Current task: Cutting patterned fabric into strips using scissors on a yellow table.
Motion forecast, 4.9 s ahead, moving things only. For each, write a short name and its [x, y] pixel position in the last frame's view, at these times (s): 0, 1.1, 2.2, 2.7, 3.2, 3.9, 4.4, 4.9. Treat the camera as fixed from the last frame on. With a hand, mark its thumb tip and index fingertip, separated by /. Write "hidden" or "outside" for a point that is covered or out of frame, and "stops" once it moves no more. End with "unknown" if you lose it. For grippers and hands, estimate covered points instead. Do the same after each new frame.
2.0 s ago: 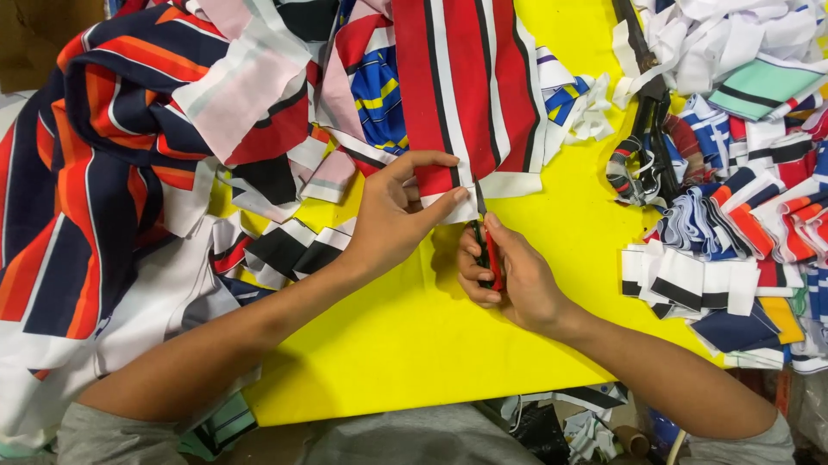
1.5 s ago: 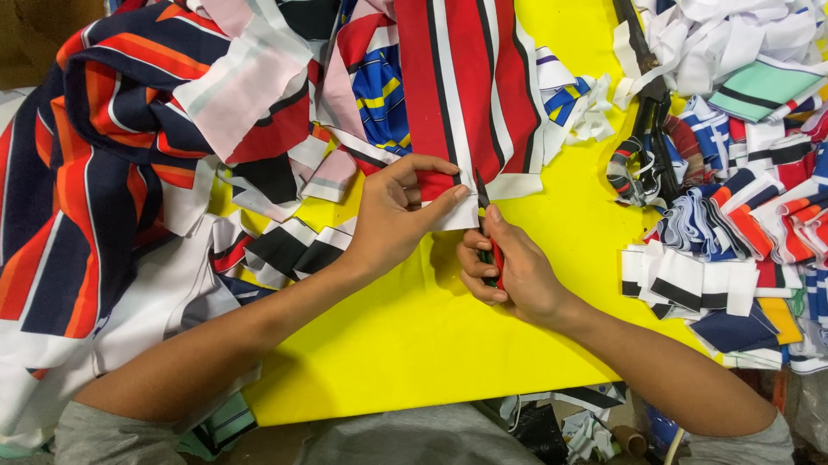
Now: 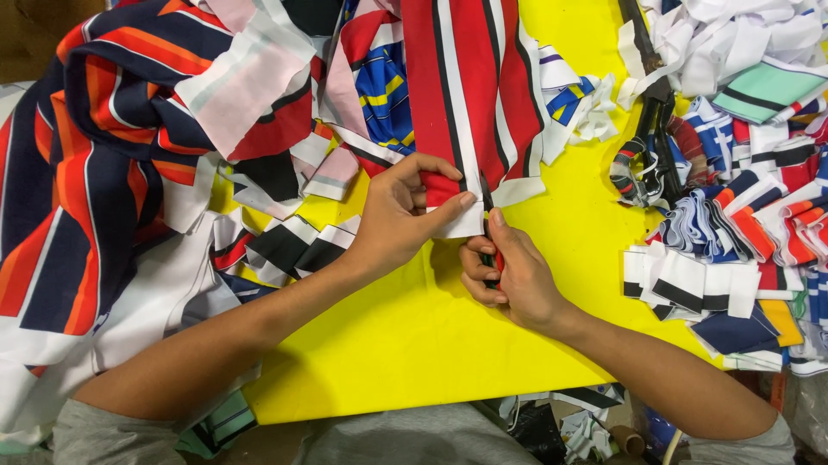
left hand: [468, 198]/[457, 173] [474, 208]/[465, 180] [470, 196]/[450, 157] stops

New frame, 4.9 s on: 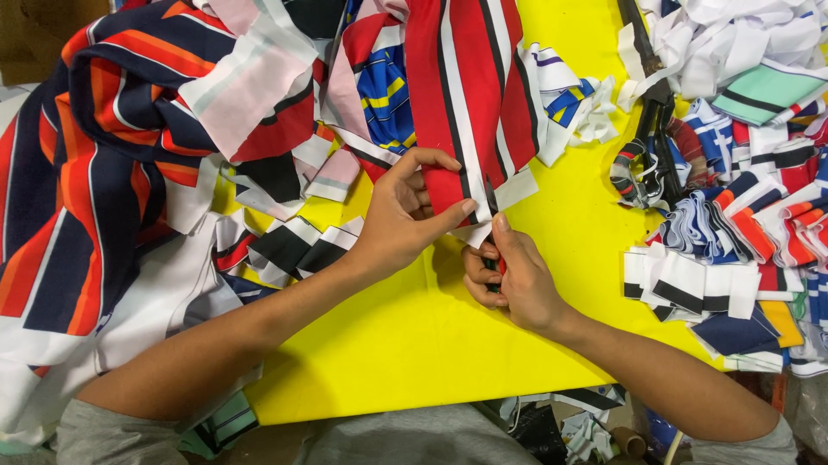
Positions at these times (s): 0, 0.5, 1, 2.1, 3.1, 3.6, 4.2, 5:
small red and green thread snips: [495, 238] [496, 238] [496, 238] [496, 238] [524, 197] [598, 179] [507, 263] [505, 240]
left hand: [466, 206]/[452, 162] [469, 207]/[455, 163] [470, 212]/[456, 167] [473, 218]/[465, 172] [432, 185]/[423, 127] [470, 207]/[490, 174] [468, 189]/[464, 151] [481, 204]/[464, 148]
right hand: [504, 215]/[492, 263] [505, 216]/[491, 264] [505, 215]/[491, 265] [504, 213]/[491, 263] [492, 201]/[504, 202] [575, 173]/[563, 193] [509, 226]/[494, 288] [516, 217]/[503, 271]

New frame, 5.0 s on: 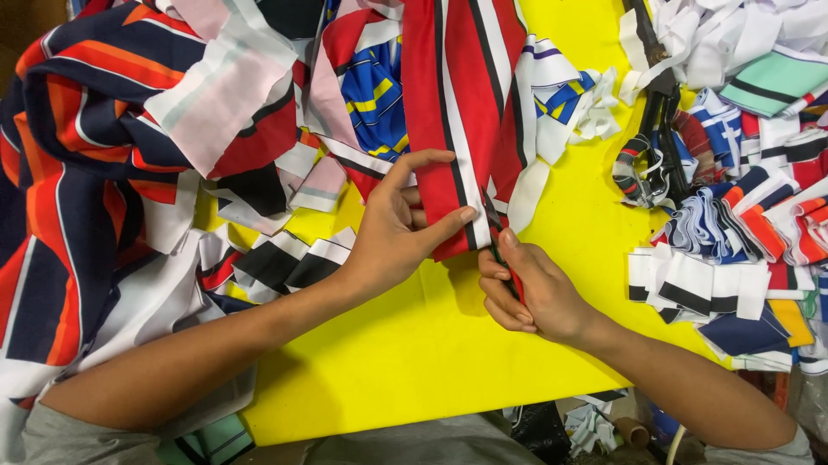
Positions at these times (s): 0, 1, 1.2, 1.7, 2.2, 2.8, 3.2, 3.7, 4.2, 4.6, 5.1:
left hand: [477, 216]/[457, 155] [475, 222]/[453, 166] [478, 224]/[453, 167] [475, 223]/[450, 169] [474, 222]/[453, 169] [473, 221]/[451, 173] stops

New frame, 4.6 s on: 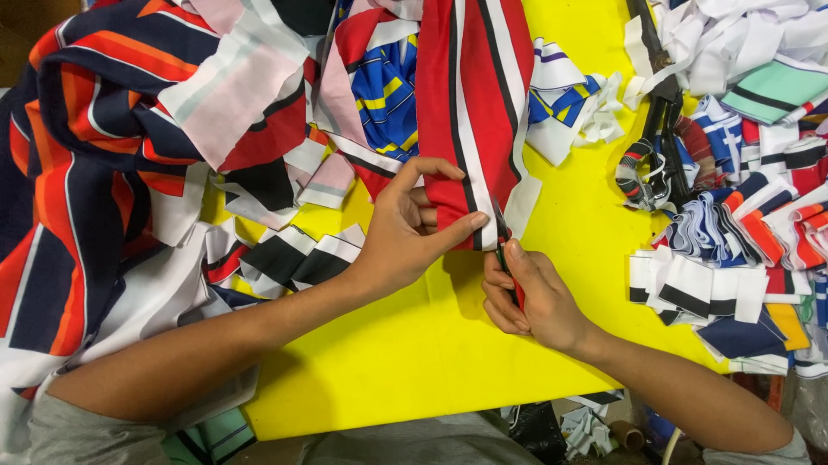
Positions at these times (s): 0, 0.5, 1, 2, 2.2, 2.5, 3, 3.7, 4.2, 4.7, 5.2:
left hand: [479, 221]/[458, 173] [480, 223]/[459, 175] [478, 223]/[458, 171] [480, 220]/[468, 184] [480, 217]/[469, 190] stops

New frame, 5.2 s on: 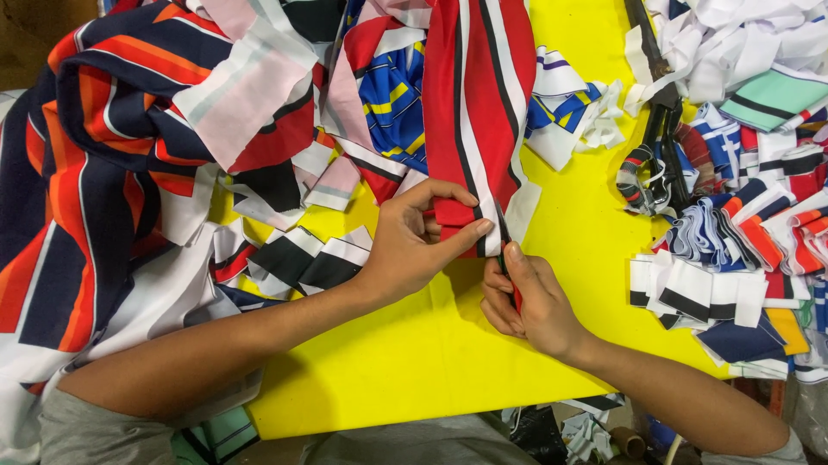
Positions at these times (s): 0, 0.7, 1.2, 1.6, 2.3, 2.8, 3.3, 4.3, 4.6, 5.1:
red fabric with black and white stripes: [476, 127] [476, 128] [477, 126] [476, 120] [475, 117] [474, 96] [484, 95] [512, 94] [506, 91] [489, 81]
small red and green thread snips: [508, 260] [508, 260] [508, 259] [521, 260] [542, 214] [593, 162] [545, 175] [596, 177] [570, 187] [590, 160]
left hand: [483, 224]/[474, 198] [482, 227]/[473, 202] [482, 224]/[472, 197] [455, 192]/[459, 144] [429, 196]/[449, 152] [410, 180]/[402, 150] [387, 177]/[402, 159] [515, 172]/[513, 169] [495, 168]/[500, 126] [497, 175]/[500, 143]
right hand: [518, 241]/[506, 295] [515, 241]/[506, 297] [514, 242]/[507, 297] [532, 228]/[512, 287] [489, 248]/[512, 222] [578, 204]/[599, 202] [521, 201]/[540, 200] [569, 181]/[552, 212] [522, 200]/[548, 235] [505, 184]/[555, 214]

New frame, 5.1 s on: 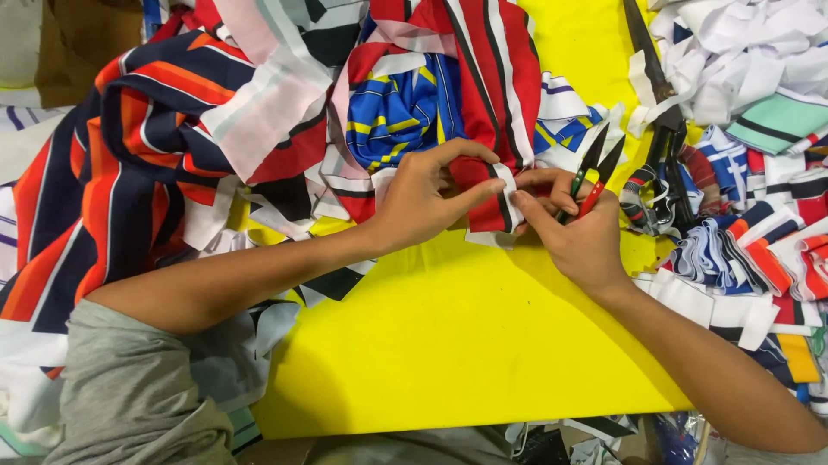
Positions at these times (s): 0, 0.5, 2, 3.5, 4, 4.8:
small red and green thread snips: [591, 177] [586, 192] [529, 238] stops
left hand: [500, 188]/[503, 158] [489, 168]/[493, 127] [503, 197]/[499, 154] [505, 210]/[496, 176] [506, 211]/[497, 179] [503, 197]/[491, 183]
right hand: [509, 197]/[557, 228] [588, 194]/[562, 233] [542, 224]/[527, 270] stops

